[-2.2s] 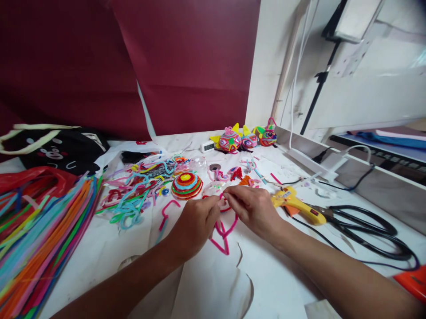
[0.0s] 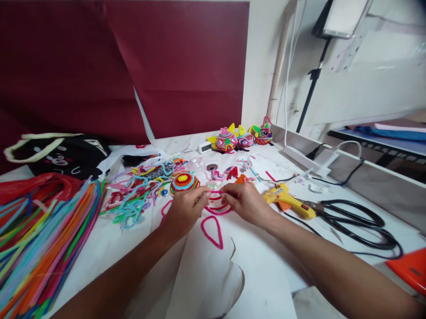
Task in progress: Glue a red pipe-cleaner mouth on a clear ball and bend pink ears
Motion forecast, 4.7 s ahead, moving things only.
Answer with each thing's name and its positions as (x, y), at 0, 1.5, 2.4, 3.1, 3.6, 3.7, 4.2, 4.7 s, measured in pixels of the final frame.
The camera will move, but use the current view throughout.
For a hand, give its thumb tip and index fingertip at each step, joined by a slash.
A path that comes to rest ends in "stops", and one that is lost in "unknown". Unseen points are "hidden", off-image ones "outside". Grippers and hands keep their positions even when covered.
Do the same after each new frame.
pink pipe-cleaner loop: (218, 202) (214, 203) (214, 201) (216, 216) (218, 225) (218, 225) (220, 219) (221, 216)
left hand: (209, 194)/(213, 195) (215, 216)/(217, 213) (215, 215)/(217, 212) (212, 210)/(213, 204) (218, 217)/(221, 216) (218, 218)/(223, 219) (213, 212)/(216, 204) (209, 209)/(214, 211)
right hand: (224, 197)/(221, 203) (226, 210)/(230, 215) (224, 214)/(227, 211) (224, 213)/(227, 220) (222, 217)/(228, 228) (222, 217)/(228, 228) (224, 213)/(232, 221) (224, 210)/(232, 218)

